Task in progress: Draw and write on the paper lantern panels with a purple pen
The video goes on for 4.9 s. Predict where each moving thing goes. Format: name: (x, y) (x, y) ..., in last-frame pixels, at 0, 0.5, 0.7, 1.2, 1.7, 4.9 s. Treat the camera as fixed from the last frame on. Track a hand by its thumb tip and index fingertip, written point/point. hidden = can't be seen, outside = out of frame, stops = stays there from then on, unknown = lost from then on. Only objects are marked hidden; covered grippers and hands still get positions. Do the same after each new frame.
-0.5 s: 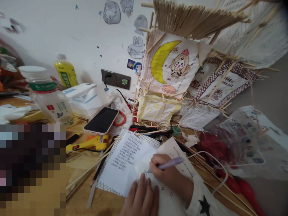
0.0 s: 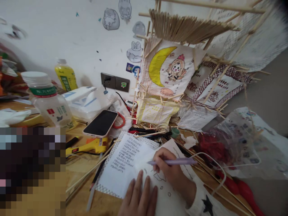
purple pen: (175, 162) (168, 169) (168, 169) (169, 169) (168, 168) (179, 171)
right hand: (154, 159)/(156, 166) (150, 166)/(159, 174) (151, 167)/(160, 174) (151, 167)/(159, 175) (152, 168)/(160, 175) (158, 164)/(157, 166)

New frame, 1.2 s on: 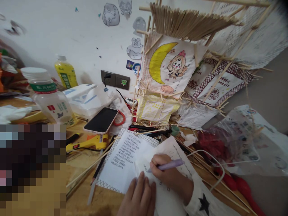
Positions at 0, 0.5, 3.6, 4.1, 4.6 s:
purple pen: (168, 165) (167, 164) (178, 167) (175, 168) (175, 172)
right hand: (151, 164)/(158, 171) (152, 164)/(159, 171) (158, 161)/(157, 163) (155, 165)/(164, 173) (155, 168)/(163, 175)

